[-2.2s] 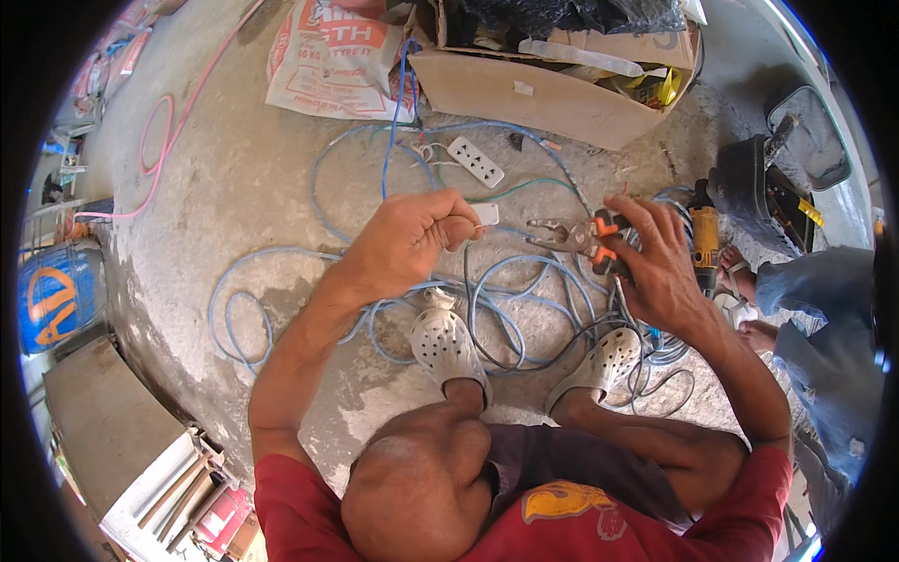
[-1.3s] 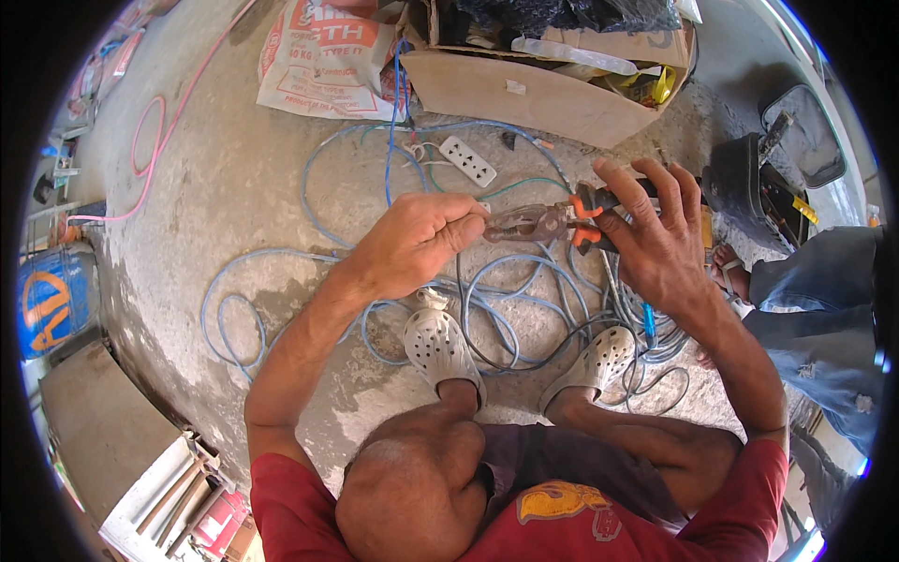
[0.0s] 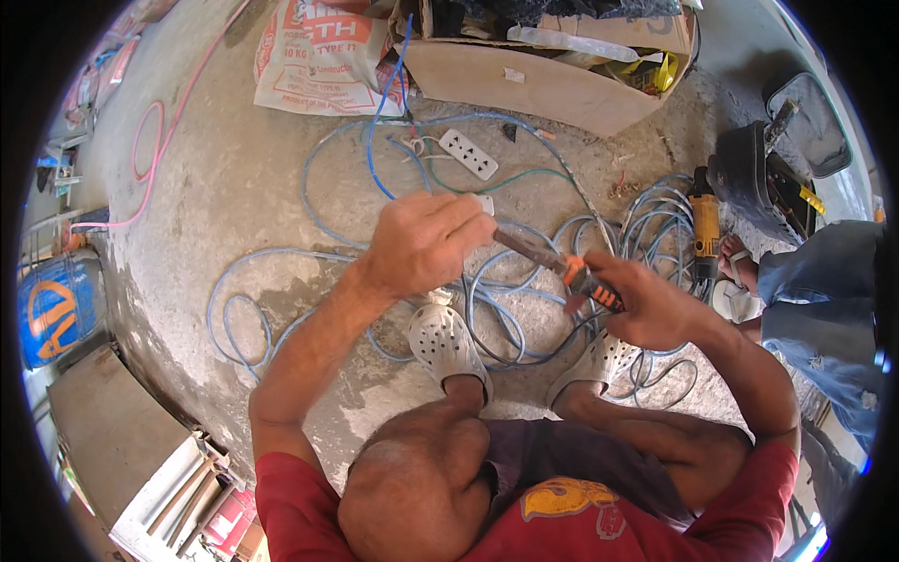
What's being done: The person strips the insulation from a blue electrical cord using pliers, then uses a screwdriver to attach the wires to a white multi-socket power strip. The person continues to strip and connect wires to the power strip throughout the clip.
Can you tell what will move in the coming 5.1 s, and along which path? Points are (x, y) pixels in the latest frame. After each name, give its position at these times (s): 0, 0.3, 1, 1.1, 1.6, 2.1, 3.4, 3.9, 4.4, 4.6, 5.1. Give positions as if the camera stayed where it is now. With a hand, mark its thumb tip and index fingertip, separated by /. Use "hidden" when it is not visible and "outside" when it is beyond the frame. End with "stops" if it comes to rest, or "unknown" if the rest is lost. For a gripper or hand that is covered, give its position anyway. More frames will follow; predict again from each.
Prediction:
orange and black pliers: (569, 270) (565, 279) (575, 225) (575, 221) (576, 243) (563, 269) (572, 219) (568, 247) (573, 228) (571, 213) (572, 208)
blue electrical wire: (371, 133) (389, 141) (391, 136) (390, 134) (375, 127) (382, 134) (358, 135) (354, 128) (383, 133) stops
left hand: (478, 236)/(483, 228) (484, 251)/(475, 243) (491, 234)/(476, 242) (491, 233)/(476, 242) (481, 225)/(479, 225) (467, 228)/(457, 234) (474, 226)/(475, 215) (474, 231)/(476, 222) (470, 217)/(459, 228) (475, 213)/(461, 230) (484, 217)/(472, 229)
right hand: (612, 322)/(577, 304) (614, 323)/(568, 287) (616, 240)/(605, 220) (617, 238)/(608, 219) (617, 279)/(595, 258) (602, 317)/(564, 284) (618, 239)/(593, 210) (611, 286)/(584, 263) (607, 257)/(577, 230) (613, 238)/(584, 209) (616, 227)/(591, 203)

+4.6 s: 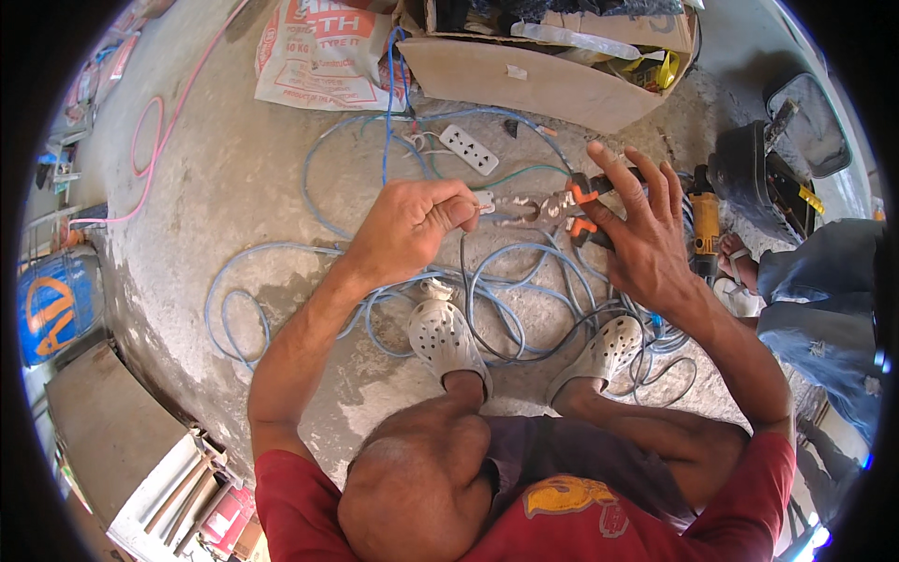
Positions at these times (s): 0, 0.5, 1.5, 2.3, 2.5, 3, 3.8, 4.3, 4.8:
orange and black pliers: (573, 208) (574, 203) (540, 201) (516, 247) (509, 264) (534, 206) (571, 209) (586, 206) (578, 210)
blue electrical wire: (388, 124) (391, 123) (397, 89) (387, 109) (377, 117) (380, 100) (378, 122) (376, 137) (377, 137)
left hand: (479, 206)/(464, 223) (489, 209)/(475, 222) (452, 208)/(443, 211) (443, 223)/(438, 225) (445, 229)/(436, 229) (453, 210)/(441, 213) (484, 216)/(477, 216) (476, 229)/(474, 223) (481, 221)/(479, 213)
right hand: (615, 234)/(586, 204) (618, 223)/(594, 198) (580, 217)/(580, 203) (559, 295)/(535, 274) (551, 316)/(519, 297) (572, 259)/(549, 223) (608, 251)/(586, 229) (625, 232)/(600, 205) (618, 237)/(589, 208)

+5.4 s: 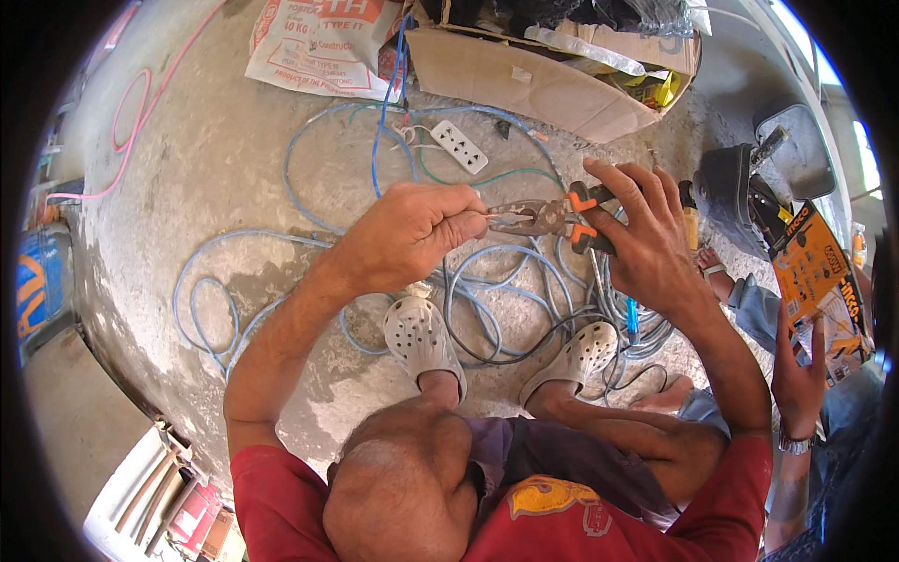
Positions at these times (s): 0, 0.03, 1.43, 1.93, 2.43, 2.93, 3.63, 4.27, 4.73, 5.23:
orange and black pliers: (572, 216) (571, 217) (556, 222) (567, 222) (563, 226) (538, 271) (574, 207) (582, 207) (591, 206) (537, 224)
blue electrical wire: (381, 124) (379, 124) (394, 137) (392, 111) (368, 113) (381, 122) (390, 101) (391, 102) (379, 100) (363, 104)
left hand: (484, 223)/(476, 222) (484, 224)/(476, 222) (465, 228)/(463, 222) (484, 232)/(473, 231) (472, 221)/(477, 212) (470, 225)/(474, 214) (492, 191)/(498, 177) (502, 199)/(501, 189) (508, 180)/(507, 168) (480, 166)/(481, 149)
right hand: (600, 238)/(588, 211) (599, 240)/(587, 213) (590, 252)/(570, 222) (606, 241)/(587, 221) (598, 251)/(586, 233) (585, 346)/(526, 316) (608, 252)/(575, 215) (621, 242)/(595, 210) (618, 245)/(596, 216) (579, 317)/(515, 253)

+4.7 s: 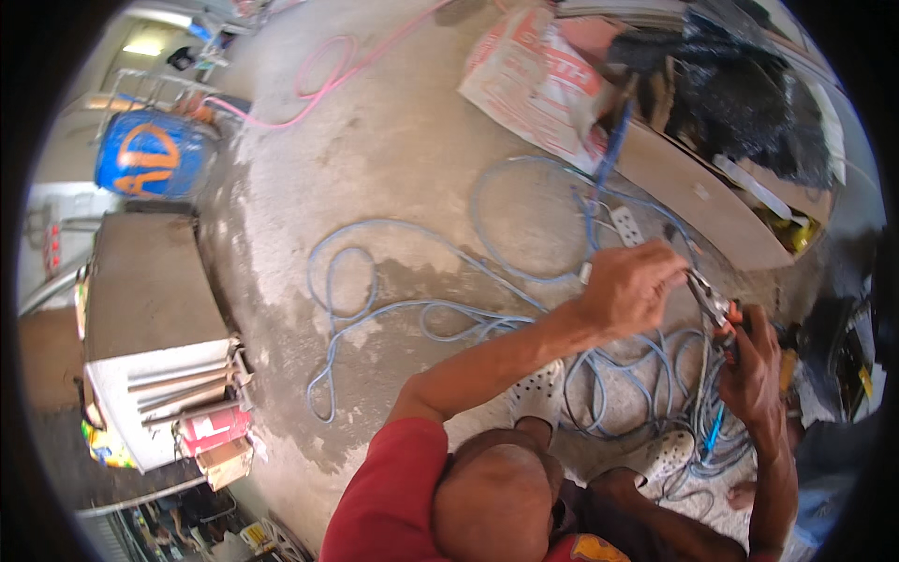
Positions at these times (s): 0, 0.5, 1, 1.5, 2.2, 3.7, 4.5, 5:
orange and black pliers: (723, 315) (682, 318) (689, 303) (684, 314) (653, 264) (630, 260) (627, 264) (600, 275)
blue electrical wire: (601, 176) (588, 174) (607, 178) (598, 189) (575, 127) (526, 121) (555, 120) (530, 172)
left hand: (677, 276)/(679, 266) (658, 257)/(662, 244) (673, 271)/(672, 262) (669, 282)/(669, 271) (642, 239)/(633, 234) (622, 229)/(614, 232) (615, 230)/(609, 241) (592, 245)/(587, 241)
right hand: (733, 353)/(725, 324) (689, 401)/(658, 336) (693, 394)/(663, 320) (684, 383)/(665, 319) (654, 323)/(644, 283) (624, 306)/(621, 261) (623, 313)/(617, 278) (608, 314)/(611, 290)

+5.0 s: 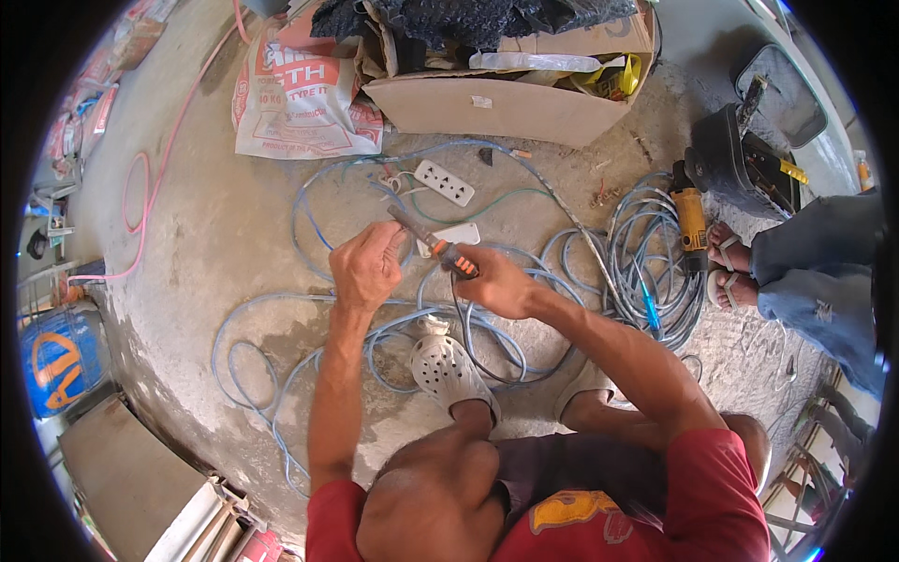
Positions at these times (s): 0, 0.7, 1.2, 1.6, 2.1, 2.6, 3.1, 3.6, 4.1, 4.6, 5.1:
orange and black pliers: (437, 247) (459, 235) (457, 252) (463, 234) (463, 229) (484, 231) (455, 243) (460, 248) (468, 246) (474, 242) (557, 191)
blue electrical wire: (306, 200) (288, 155) (340, 164) (335, 166) (273, 194) (431, 151) (304, 163) (305, 178) (363, 171) (380, 169) (369, 185)
left hand: (401, 230)/(398, 227) (424, 223)/(418, 219) (416, 248)/(418, 239) (430, 222)/(430, 222) (422, 216)/(434, 225) (440, 263)/(463, 267) (416, 232)/(408, 239) (412, 224)/(422, 243) (405, 226)/(422, 249) (407, 225)/(424, 246) (451, 340)/(458, 339)
right hand: (465, 280)/(456, 253) (480, 282)/(454, 242) (475, 291)/(459, 278) (491, 275)/(469, 247) (492, 266)/(471, 238) (519, 230)/(501, 216) (498, 290)/(467, 265) (494, 298)/(462, 273) (502, 293)/(466, 267) (508, 280)/(473, 256) (572, 202)/(555, 181)

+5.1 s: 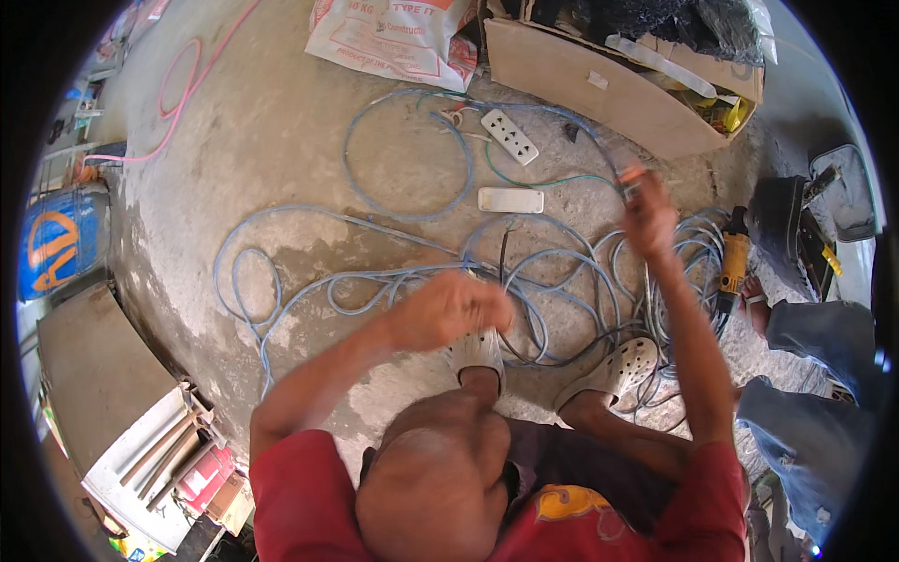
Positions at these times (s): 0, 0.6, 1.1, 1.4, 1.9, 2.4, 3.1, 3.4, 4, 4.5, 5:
orange and black pliers: (627, 188) (592, 177) (637, 214) (634, 212) (627, 220) (624, 220) (598, 320) (604, 257) (619, 238) stops
blue electrical wire: (463, 115) (442, 131) (464, 102) (467, 106) (455, 112) (472, 112) (458, 163) (447, 124) (307, 118) (333, 144) (333, 128)
left hand: (502, 305)/(505, 306) (476, 234)/(482, 219) (541, 225)/(547, 203) (544, 230)/(544, 212) (537, 226)/(537, 211) (538, 230)/(538, 215) (519, 266)/(539, 263) (473, 191)/(479, 180) (352, 170)/(352, 159) (407, 192)/(408, 186) (455, 224)/(455, 216)
right hand: (637, 203)/(629, 178) (641, 207)/(608, 171) (681, 242)/(662, 204) (683, 236)/(664, 209) (676, 250)/(661, 225) (670, 241)/(658, 217) (649, 373)/(619, 374) (623, 294)/(603, 271) (629, 326)/(644, 308) (541, 393)/(546, 372) (510, 192)/(539, 194)

